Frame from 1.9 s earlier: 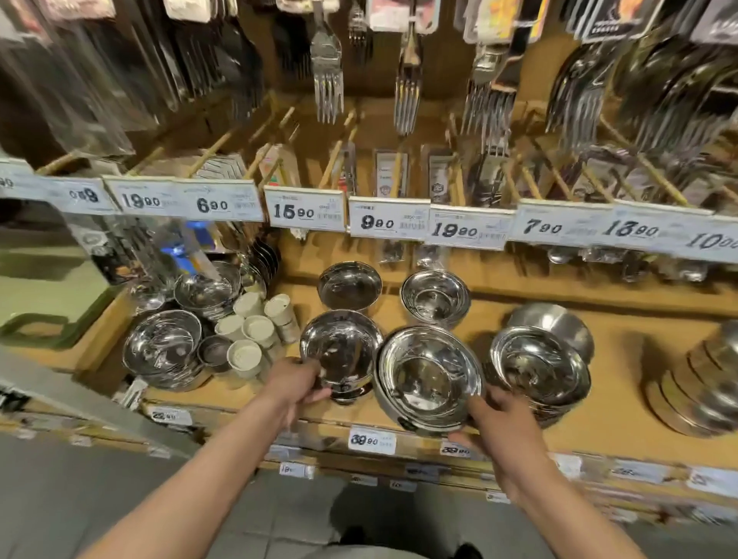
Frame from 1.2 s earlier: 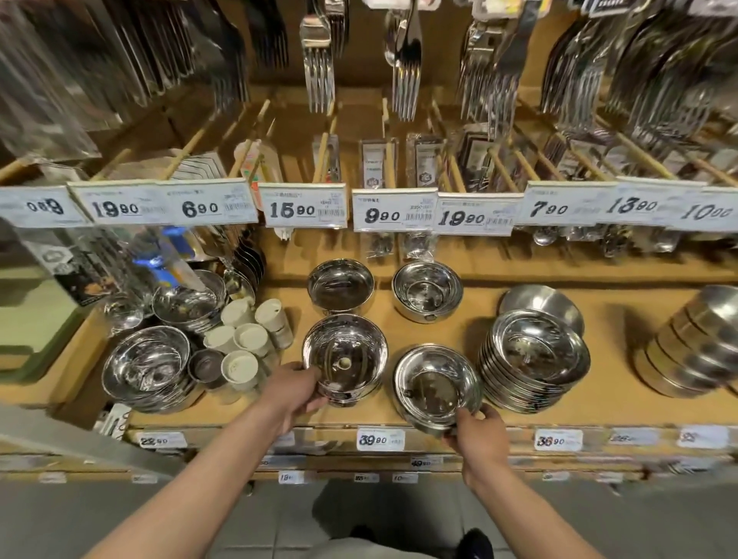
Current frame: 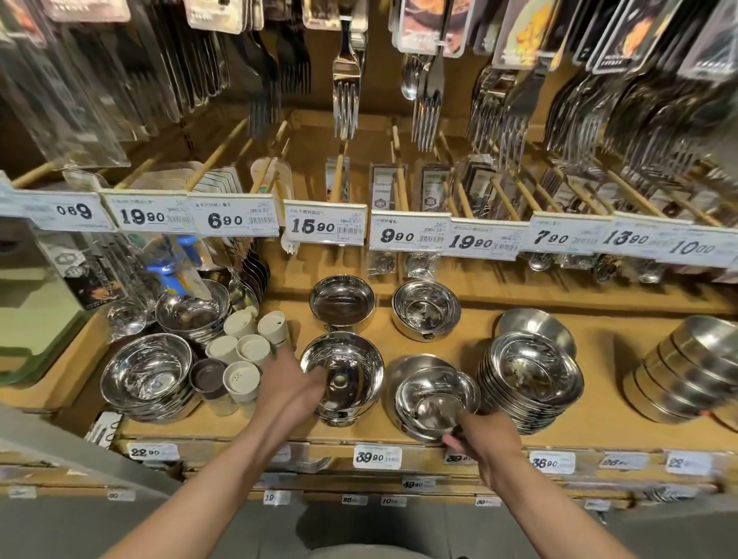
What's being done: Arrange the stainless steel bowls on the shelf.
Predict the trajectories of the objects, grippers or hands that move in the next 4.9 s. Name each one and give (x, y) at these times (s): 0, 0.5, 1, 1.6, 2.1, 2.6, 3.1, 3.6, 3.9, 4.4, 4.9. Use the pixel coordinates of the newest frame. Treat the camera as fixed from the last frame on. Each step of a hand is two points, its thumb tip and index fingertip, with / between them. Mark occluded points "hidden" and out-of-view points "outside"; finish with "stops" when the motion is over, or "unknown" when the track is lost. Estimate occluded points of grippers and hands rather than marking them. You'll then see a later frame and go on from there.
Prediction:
small polished steel bowl with wide rim: (436, 402) (489, 360) (532, 345) (536, 361) (539, 363) (553, 366) (572, 370) stops
tall stack of small polished steel bowls: (527, 387) (527, 387) (527, 387) (527, 387) (544, 396) (555, 397) stops
brushed steel bowl: (535, 328) (535, 328) (535, 328) (535, 328) (535, 328) (535, 328) (535, 328) (535, 328) (541, 314) (552, 293) (498, 292)
left hand: (321, 368)/(294, 342) (455, 325)/(456, 343) (495, 350)/(498, 350) (503, 358)/(497, 348) (491, 343)/(501, 355) (490, 343)/(516, 368) (514, 352)/(533, 374) (433, 370)/(443, 372) (419, 366)/(433, 362) (422, 340)/(430, 335) (429, 313)/(426, 312)
right hand: (448, 414)/(451, 422) (530, 375)/(527, 369) (574, 364)/(578, 350) (570, 373)/(569, 363) (583, 346)/(559, 350) (620, 352)/(583, 353) (607, 368)/(579, 379) (562, 351)/(561, 352) (565, 331)/(565, 337) (578, 304)/(580, 303) (519, 299)/(516, 301)

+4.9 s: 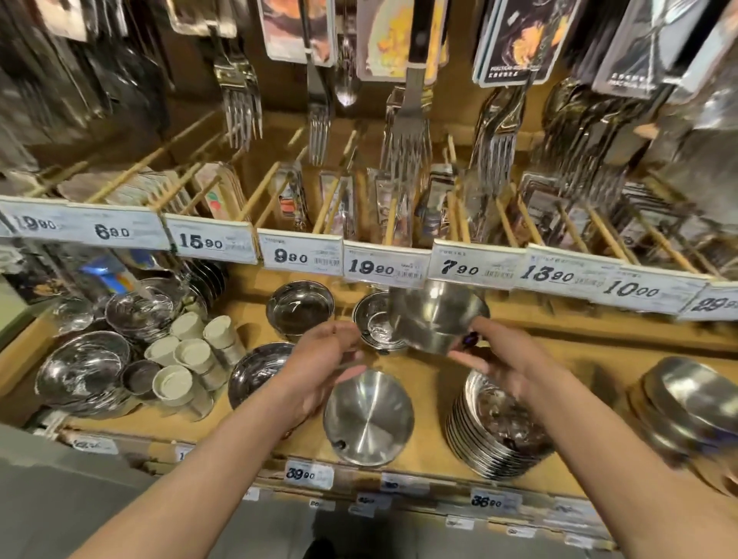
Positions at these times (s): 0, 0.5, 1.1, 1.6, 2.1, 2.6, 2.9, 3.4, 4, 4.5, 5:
brushed steel bowl: (439, 316) (372, 360) (373, 390) (376, 403) (376, 412) (379, 407) (386, 410) stops
left hand: (359, 334)/(362, 331) (337, 362)/(339, 349) (347, 393)/(348, 361) (344, 421)/(345, 398) (347, 437)/(339, 425) (345, 416)/(345, 376) (358, 431)/(356, 408) (343, 415)/(352, 385) (340, 419)/(363, 396) (343, 407)/(365, 373) (346, 412)/(369, 380)
right hand: (459, 326)/(455, 328) (404, 372)/(418, 360) (406, 424)/(413, 410) (407, 427)/(417, 415) (414, 423)/(412, 405) (397, 434)/(417, 430) (417, 421)/(422, 419) (418, 433)/(419, 435) (415, 439)/(417, 442) (417, 439)/(421, 442) (417, 439)/(425, 439)

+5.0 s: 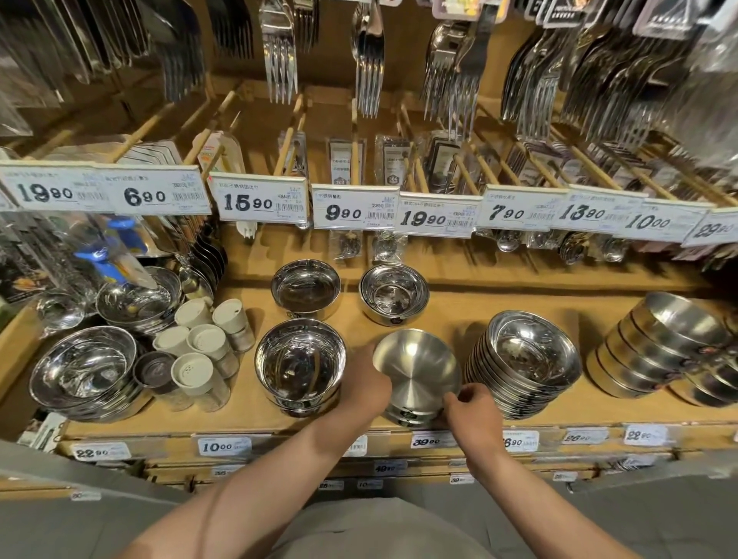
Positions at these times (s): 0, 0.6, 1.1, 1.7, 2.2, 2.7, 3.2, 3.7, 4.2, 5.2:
polished steel bowl with straight sides: (306, 289) (306, 289) (306, 289) (306, 289) (306, 289) (306, 289) (311, 292) (333, 282) (302, 330) (304, 350)
left hand: (379, 376)/(396, 344) (376, 383)/(394, 339) (371, 380)/(373, 346) (391, 368)/(376, 348) (352, 350)/(358, 345) (253, 333)/(259, 333) (216, 336)/(226, 324) (242, 325)/(250, 323) (260, 322)/(264, 331) (257, 336)/(262, 355)
right hand: (445, 394)/(451, 394) (450, 388)/(451, 379) (446, 388)/(445, 380) (446, 380)/(443, 368) (448, 362)/(444, 350) (361, 305)/(360, 304) (324, 299)/(328, 305) (356, 284)/(358, 290) (334, 331)/(340, 333) (336, 353)/(339, 355)

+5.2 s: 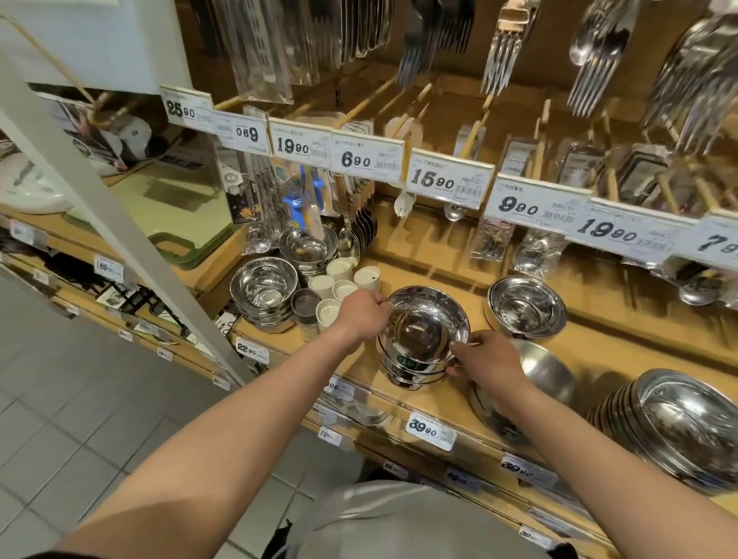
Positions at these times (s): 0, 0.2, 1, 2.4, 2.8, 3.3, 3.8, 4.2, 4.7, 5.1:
left hand: (387, 303)/(387, 321) (388, 303)/(390, 319) (393, 316)/(391, 320) (389, 314)/(392, 319) (387, 307)/(382, 318) (386, 301)/(382, 317) (384, 302)/(381, 317) (382, 300)/(382, 315) (421, 265)/(427, 270) (426, 246)/(429, 253)
right hand: (452, 343)/(454, 346) (452, 342)/(457, 345) (461, 334)/(475, 346) (451, 343)/(442, 355) (459, 330)/(461, 335) (457, 339)/(457, 337) (460, 338)/(453, 342) (478, 329)/(478, 330) (536, 305)/(539, 315) (545, 329)/(546, 339)

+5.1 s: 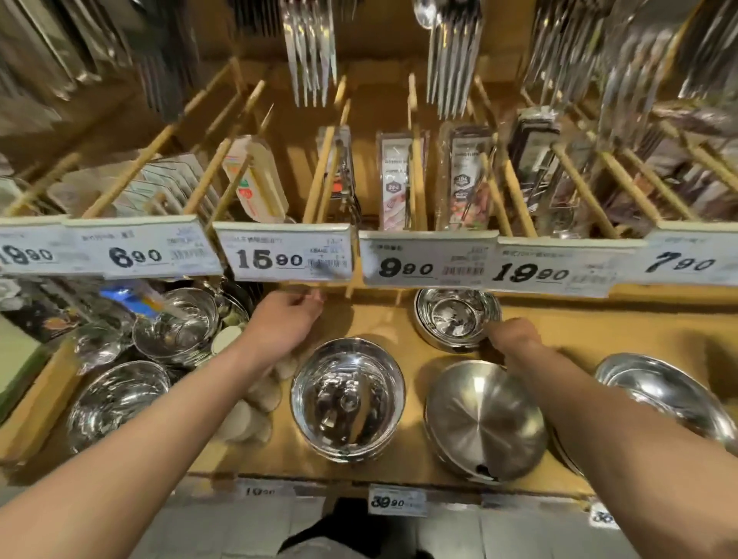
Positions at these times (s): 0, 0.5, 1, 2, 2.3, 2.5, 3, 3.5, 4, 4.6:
brushed steel bowl: (455, 320) (465, 326) (487, 336) (489, 414) (492, 414) (490, 413) (491, 411) (487, 412) (486, 411) (489, 421)
small polished steel bowl with wide rim: (455, 313) (467, 316) (491, 325) (492, 400) (495, 401) (495, 400) (496, 400) (494, 402) (491, 400) (508, 404)
left hand: (323, 292)/(329, 300) (367, 284)/(377, 280) (427, 325)/(433, 334) (453, 421)/(440, 375) (453, 426)/(439, 376) (454, 423)/(439, 373) (456, 413)/(441, 374) (449, 403)/(432, 379) (446, 411)/(429, 386) (459, 400)/(441, 370)
right hand: (483, 329)/(487, 341) (482, 325)/(496, 339) (520, 340)/(529, 348) (525, 427)/(534, 438) (533, 428)/(545, 427) (530, 429)/(548, 419) (531, 430)/(548, 421) (524, 427)/(542, 426) (522, 426)/(551, 418) (544, 406)/(557, 425)

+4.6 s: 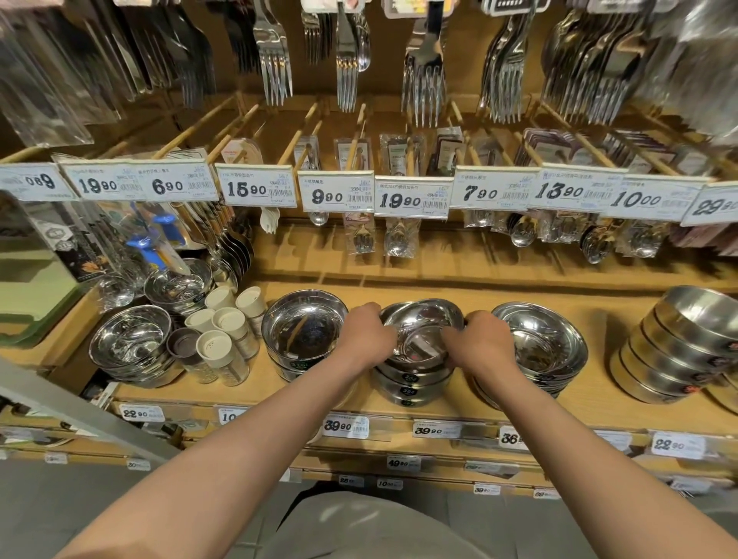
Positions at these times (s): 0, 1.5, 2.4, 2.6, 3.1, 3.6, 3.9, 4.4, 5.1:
tall stack of small polished steel bowls: (534, 365) (534, 365) (534, 365) (534, 365) (530, 369) (550, 364) (566, 362) (568, 352) (568, 344)
small polished steel bowl with wide rim: (424, 332) (534, 318) (534, 333) (533, 333) (531, 335) (551, 331) (569, 329) (572, 322) (572, 317)
left hand: (386, 325)/(378, 310) (492, 314)/(496, 309) (492, 315)/(502, 318) (488, 310)/(480, 309) (479, 317)/(509, 348) (511, 315)/(530, 341) (517, 314)/(533, 333) (530, 298)/(545, 324) (524, 297)/(550, 314)
right hand: (447, 329)/(457, 344) (574, 315)/(562, 303) (575, 340)/(578, 329) (576, 332)/(578, 326) (583, 327)/(552, 338) (608, 319)/(572, 332) (625, 315)/(583, 331) (624, 311)/(587, 324) (625, 315)/(585, 319)

